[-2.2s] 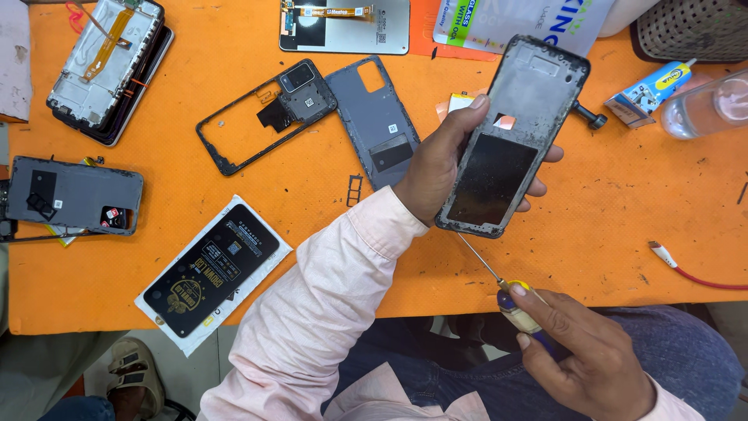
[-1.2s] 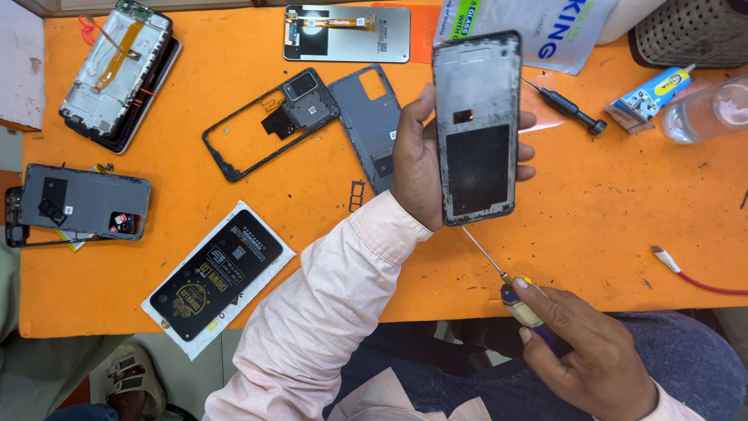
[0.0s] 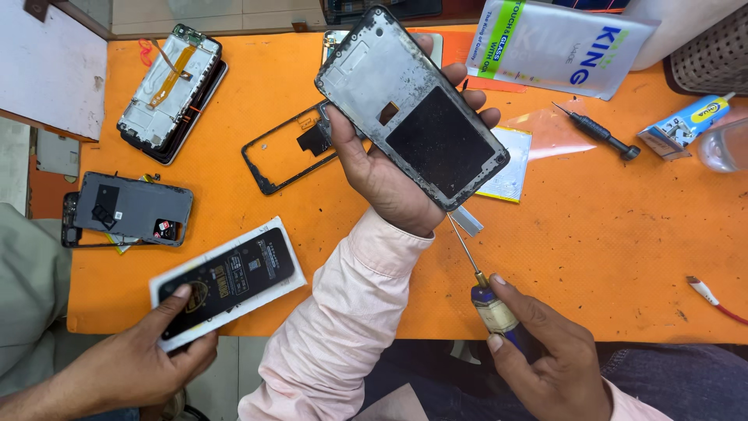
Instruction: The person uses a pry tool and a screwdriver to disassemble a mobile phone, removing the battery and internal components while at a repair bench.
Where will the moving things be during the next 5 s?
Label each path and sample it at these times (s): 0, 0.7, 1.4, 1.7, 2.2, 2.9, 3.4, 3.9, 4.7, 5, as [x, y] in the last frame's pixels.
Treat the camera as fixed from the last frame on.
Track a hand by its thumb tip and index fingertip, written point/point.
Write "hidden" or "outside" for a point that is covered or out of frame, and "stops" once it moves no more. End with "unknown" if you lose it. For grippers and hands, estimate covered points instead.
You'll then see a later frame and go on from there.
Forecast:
gray phone chassis with black patch: [413, 109] [411, 106] [412, 106] [416, 108] [428, 116] [439, 120] [450, 126] [457, 130] [455, 133] [449, 135]
blue and yellow rotary tool with thin metal shaft: [487, 296] [483, 295] [484, 295] [484, 295] [483, 296] [482, 296] [482, 296] [482, 296] [510, 281] [497, 287]
left hand: [320, 115]/[423, 60] [315, 112]/[420, 58] [315, 114]/[419, 58] [318, 116]/[424, 59] [331, 123]/[435, 68] [340, 122]/[451, 76] [354, 122]/[468, 81] [364, 123]/[482, 88] [381, 102]/[471, 76] [352, 107]/[466, 71]
right hand: [497, 338]/[499, 282] [492, 339]/[497, 284] [494, 339]/[498, 284] [494, 339]/[499, 285] [490, 340]/[495, 286] [491, 340]/[496, 285] [489, 341]/[495, 287] [489, 342]/[495, 286] [515, 333]/[525, 275] [503, 332]/[512, 274]

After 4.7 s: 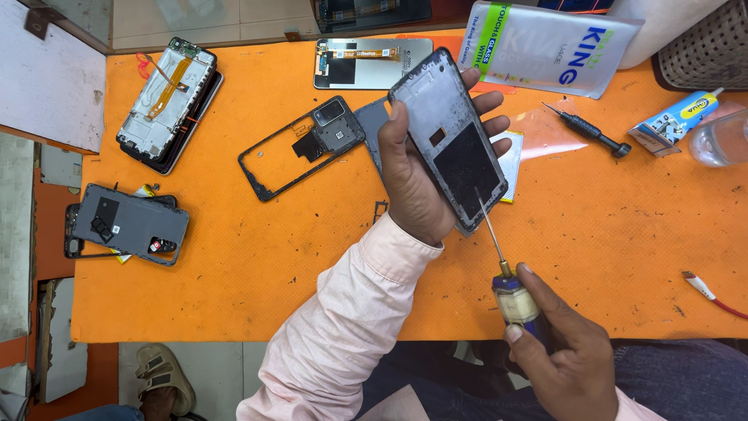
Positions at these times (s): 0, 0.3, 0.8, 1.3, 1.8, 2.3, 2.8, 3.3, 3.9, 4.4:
gray phone chassis with black patch: [450, 140] [445, 142] [454, 150] [458, 155] [464, 159] [472, 167] [476, 170] [478, 172] [482, 176] [485, 179]
blue and yellow rotary tool with thin metal shaft: [508, 285] [495, 291] [489, 302] [489, 305] [489, 310] [492, 305] [490, 305] [490, 303] stops
left hand: [379, 111]/[464, 87] [350, 116]/[459, 82] [334, 133]/[450, 96] [339, 133]/[461, 105] [344, 131]/[462, 106] [357, 127]/[482, 118] [362, 128]/[488, 123] [365, 133]/[488, 127] [375, 134]/[497, 133] [380, 135]/[500, 139]
right hand: [514, 338]/[523, 279] [502, 336]/[510, 278] [494, 346]/[501, 295] [492, 347]/[501, 296] [495, 350]/[502, 298] [497, 345]/[504, 293] stops

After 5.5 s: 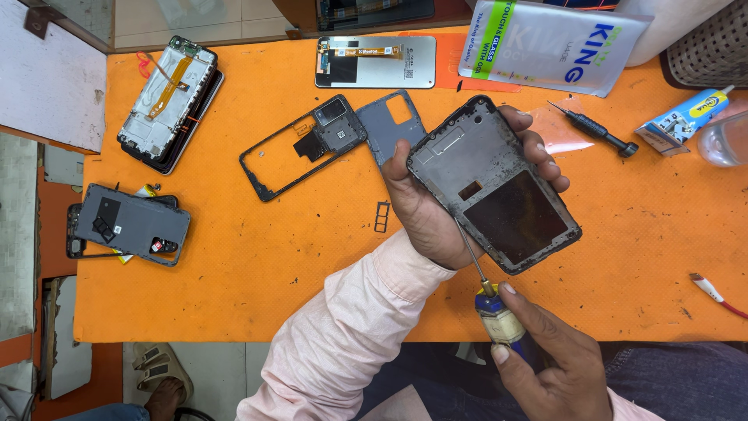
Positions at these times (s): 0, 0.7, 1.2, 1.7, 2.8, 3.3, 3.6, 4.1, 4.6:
gray phone chassis with black patch: [494, 185] [497, 188] [499, 187] [501, 192] [455, 158] [452, 157] [444, 155] [516, 217] [539, 223]
left hand: [386, 139]/[506, 144] [395, 145]/[515, 143] [399, 143]/[517, 142] [403, 146]/[524, 150] [438, 129]/[473, 118] [426, 124]/[460, 111] [449, 117]/[484, 103] [450, 168]/[549, 148] [468, 172]/[562, 152]

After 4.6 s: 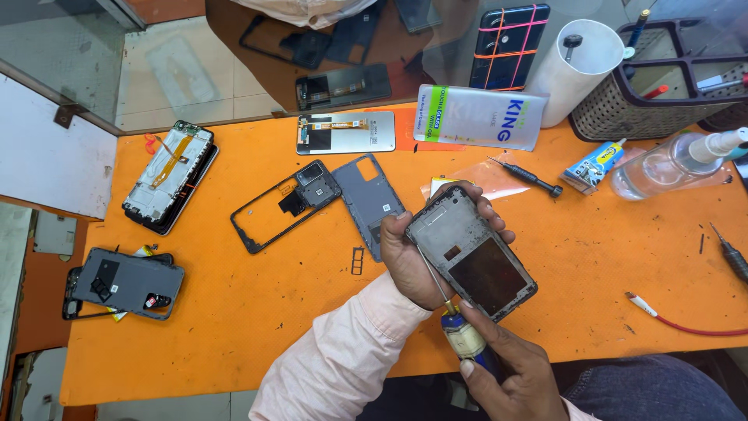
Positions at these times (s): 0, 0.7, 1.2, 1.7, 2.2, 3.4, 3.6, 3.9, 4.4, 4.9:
gray phone chassis with black patch: [471, 254] [467, 250] [469, 252] [476, 257] [490, 275] [493, 272] [493, 272] [493, 272] [481, 282] [413, 232]
blue and yellow rotary tool with thin metal shaft: [456, 323] [453, 326] [454, 327] [468, 319] [527, 284] hidden hidden [497, 380] [615, 322] [528, 303]
left hand: [402, 214]/[471, 195] [402, 219]/[468, 197] [404, 221]/[470, 199] [424, 212]/[480, 194] [482, 215]/[471, 188] unknown
right hand: [468, 365]/[467, 311] [466, 370]/[465, 314] [464, 368]/[465, 311] [477, 365]/[478, 305] [538, 325]/[545, 268] [529, 416]/[535, 411] outside/[519, 383] outside/[488, 351] [595, 356]/[594, 313] [533, 346]/[540, 284]

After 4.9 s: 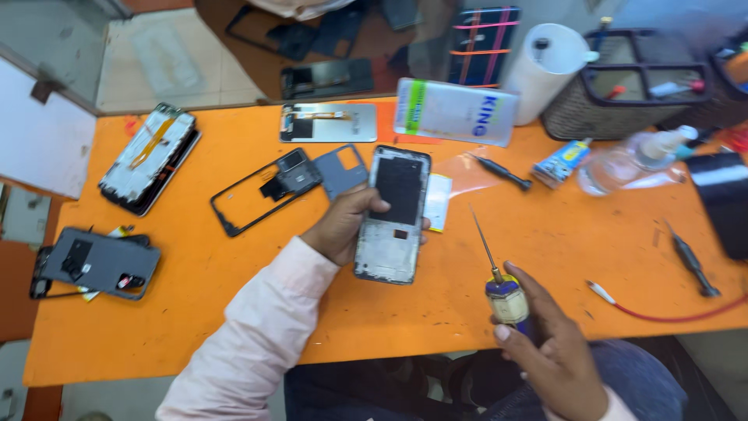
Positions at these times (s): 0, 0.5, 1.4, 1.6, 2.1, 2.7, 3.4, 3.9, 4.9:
gray phone chassis with black patch: [393, 215] [380, 225] [377, 234] [377, 233] [377, 232] [379, 234] stops
blue and yellow rotary tool with thin metal shaft: [504, 289] [456, 310] [453, 314] [453, 315] [453, 316] [452, 322] [456, 309] [453, 316] [448, 325]
left hand: [383, 202]/[414, 191] [380, 192]/[410, 212] [385, 196]/[404, 225] [386, 197]/[404, 225] [387, 198]/[405, 224] [388, 199]/[406, 224] [394, 202]/[410, 224] stops
right hand: [506, 330]/[516, 271] [471, 346]/[455, 291] [466, 354]/[450, 296] [467, 355]/[451, 298] [465, 357]/[451, 297] [467, 362]/[450, 305] [464, 348]/[455, 291] [463, 355]/[448, 295] [467, 363]/[446, 307]

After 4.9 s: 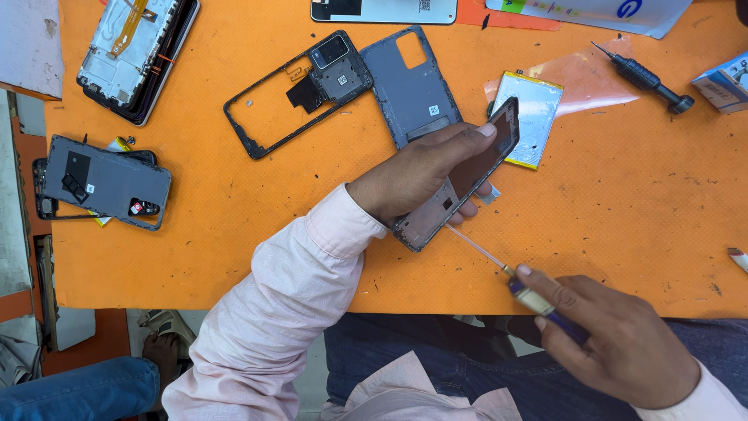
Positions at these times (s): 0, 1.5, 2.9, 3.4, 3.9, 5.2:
gray phone chassis with black patch: [459, 178] [452, 137] [454, 105] [447, 104] [442, 100] [469, 124]
blue and yellow rotary tool with thin metal shaft: [522, 284] [498, 314] [522, 282] [518, 279] [516, 278] [586, 245]
left hand: [487, 131]/[497, 150] [440, 80]/[496, 104] [391, 71]/[481, 64] [387, 71]/[473, 63] [379, 69]/[469, 57] [430, 76]/[498, 65]
right hand: [542, 330]/[524, 263] [537, 352]/[504, 294] [536, 325]/[533, 263] [533, 323]/[530, 262] [531, 323]/[527, 259] [584, 296]/[612, 228]

